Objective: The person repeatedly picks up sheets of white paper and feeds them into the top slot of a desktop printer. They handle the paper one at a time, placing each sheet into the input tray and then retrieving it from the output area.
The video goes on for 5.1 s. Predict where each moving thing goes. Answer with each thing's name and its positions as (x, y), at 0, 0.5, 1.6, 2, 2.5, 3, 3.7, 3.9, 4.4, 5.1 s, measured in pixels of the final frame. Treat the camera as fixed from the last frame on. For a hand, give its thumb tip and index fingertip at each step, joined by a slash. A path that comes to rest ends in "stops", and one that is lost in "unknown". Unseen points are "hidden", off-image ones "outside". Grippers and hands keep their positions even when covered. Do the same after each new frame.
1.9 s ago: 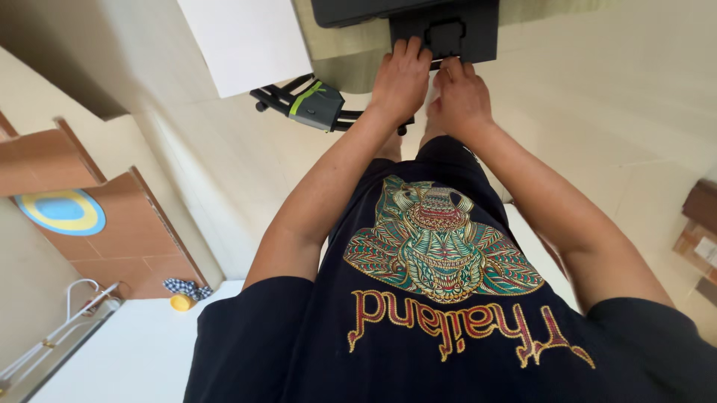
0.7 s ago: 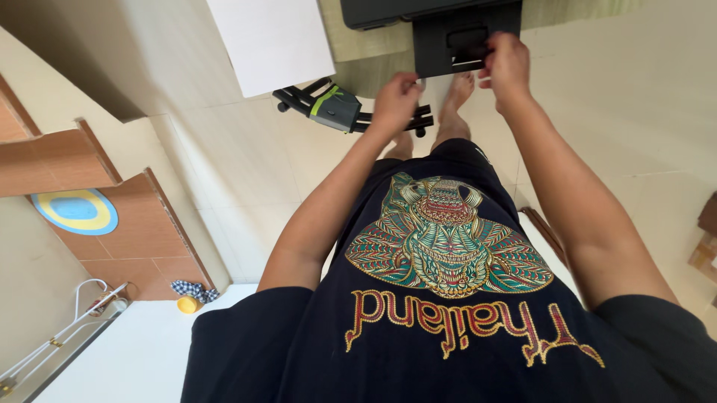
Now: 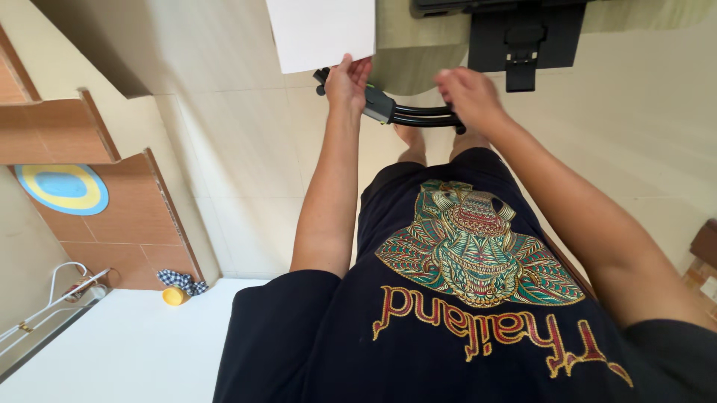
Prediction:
thin stack of white paper: (323, 25) (364, 84) (539, 66) (532, 54) (526, 50) (542, 51) stops
left hand: (346, 54)/(349, 54) (327, 156)/(354, 140) (492, 69)/(478, 56) (478, 84)/(470, 78) (473, 83)/(470, 87) (602, 78)/(580, 101) outside outside outside outside
right hand: (446, 74)/(443, 84) (417, 103)/(411, 78) (580, 82)/(575, 66) (572, 86)/(569, 79) (565, 82)/(567, 75) outside/(696, 87) outside outside outside outside

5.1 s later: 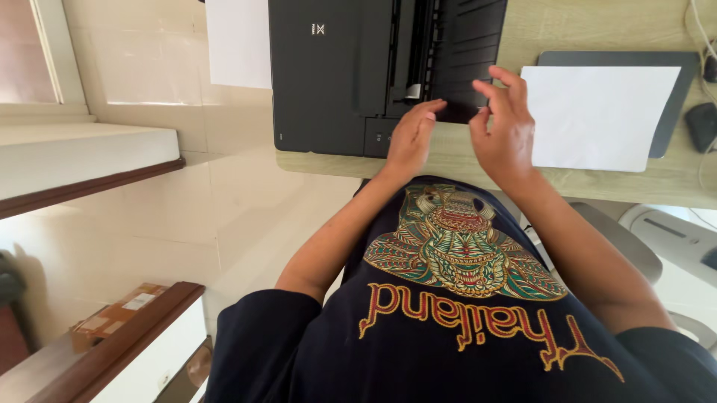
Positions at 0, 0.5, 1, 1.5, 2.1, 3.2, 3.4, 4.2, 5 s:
black printer paper support cover: (473, 54) (461, 106) stops
stack of white paper: (597, 118) (597, 118) (605, 126) (594, 114) (580, 109) stops
white paper sheet: hidden hidden hidden hidden (582, 107) (608, 108) (643, 135) (562, 95) (480, 55)
left hand: (428, 114)/(439, 104) (463, 180)/(459, 177) (565, 95)/(580, 53) (521, 136)/(516, 132) (522, 146)/(516, 145) (558, 144)/(550, 112) (628, 117)/(639, 64) (441, 45)/(438, 39) (409, 84)/(427, 23)
right hand: (483, 107)/(476, 81) (518, 140)/(518, 145) (575, 168)/(562, 168) (633, 133)/(636, 134) (636, 114)/(640, 125) (664, 133)/(665, 128) (700, 157)/(702, 156) (655, 123)/(657, 110) (548, 58)/(561, 73)

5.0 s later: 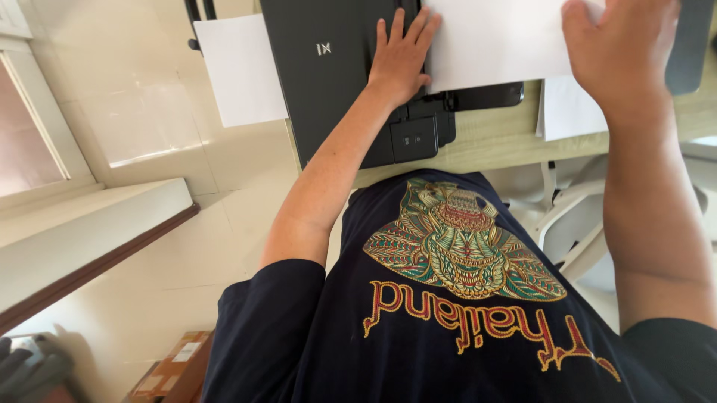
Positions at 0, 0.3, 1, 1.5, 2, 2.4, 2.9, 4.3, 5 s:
white paper sheet: (504, 34) (491, 45) (496, 18) stops
white paper sheet: hidden hidden (593, 63) (593, 63) (593, 63) (595, 58) (594, 57) (602, 56) (611, 53)
left hand: (426, 79)/(436, 14) (431, 83)/(434, 14) (460, 158)/(449, 160) (568, 124)/(578, 82) (567, 121)/(570, 80) (568, 121)/(570, 81) (569, 121)/(571, 80) (571, 121)/(572, 79) (634, 117)/(610, 100)
right hand: (590, 20)/(607, 32) (572, 27)/(578, 40) (648, 62)/(652, 62) (638, 87)/(665, 67) (642, 89)/(661, 70) (650, 87)/(661, 86) (647, 84)/(656, 93) (665, 81)/(670, 70) (650, 103)/(646, 107)

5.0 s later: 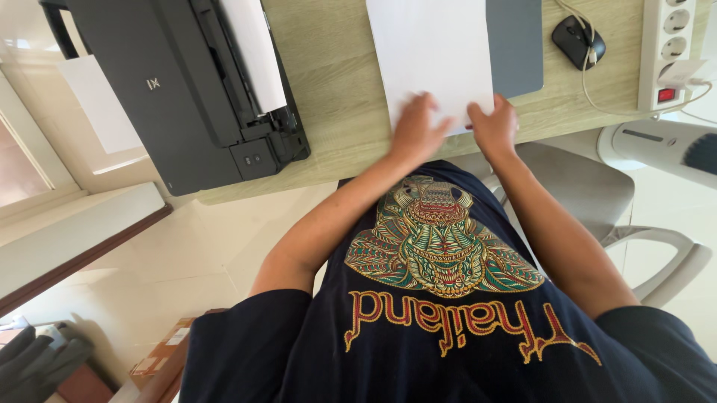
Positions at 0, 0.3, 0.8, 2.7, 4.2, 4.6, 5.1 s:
white paper sheet: (434, 58) (435, 53) (434, 55) (270, 44) (251, 38) stops
left hand: (451, 124)/(430, 108) (494, 124)/(468, 112) (496, 147)/(485, 147) (241, 103)/(215, 43) (401, 145)/(408, 109) stops
right hand: (472, 107)/(477, 110) (472, 94)/(475, 99) (480, 83)/(494, 77) unknown

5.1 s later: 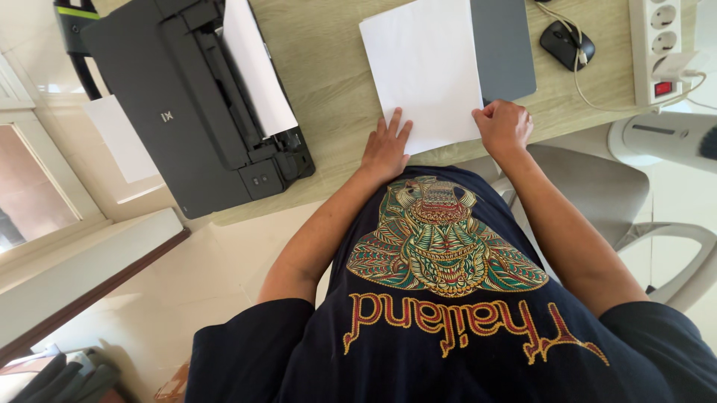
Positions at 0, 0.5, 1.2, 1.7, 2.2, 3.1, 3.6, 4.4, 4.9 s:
white paper sheet: (422, 76) (422, 76) (421, 75) (418, 72) (427, 116) (226, 83) (247, 79) (254, 87) (254, 87)
left hand: (406, 159)/(409, 121) (406, 159)/(409, 121) (406, 159)/(409, 121) (424, 137)/(416, 91) (384, 102)/(383, 98) (207, 115)/(172, 79) (247, 124)/(221, 73) (225, 125)/(208, 109) (360, 166)/(352, 152)
right hand: (475, 112)/(485, 119) (482, 111)/(487, 109) (475, 120)/(481, 110) (481, 109)/(480, 102) (469, 135)/(499, 87) (258, 102)/(262, 92) (237, 97)/(244, 90) (290, 89)/(300, 65) (448, 114)/(469, 88)

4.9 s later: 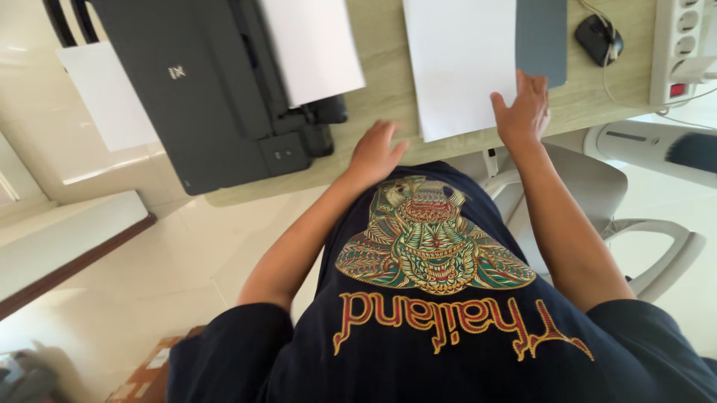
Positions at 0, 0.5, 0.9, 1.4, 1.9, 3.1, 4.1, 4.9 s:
white paper sheet: (463, 62) (464, 60) (466, 56) (488, 49) (567, 53) (324, 40) (327, 43) (321, 45)
left hand: (404, 145)/(394, 130) (437, 113)/(410, 90) (443, 110)/(420, 88) (445, 88)/(449, 79) (456, 92)/(465, 66) (280, 93)/(267, 42) (284, 103)/(263, 43) (381, 144)/(375, 139)
right hand: (494, 98)/(519, 73) (493, 102)/(520, 68) (494, 102)/(518, 68) (502, 87)/(548, 40) (617, 43)/outside (308, 27)/(316, 31) (297, 50)/outside (483, 81)/(496, 64)

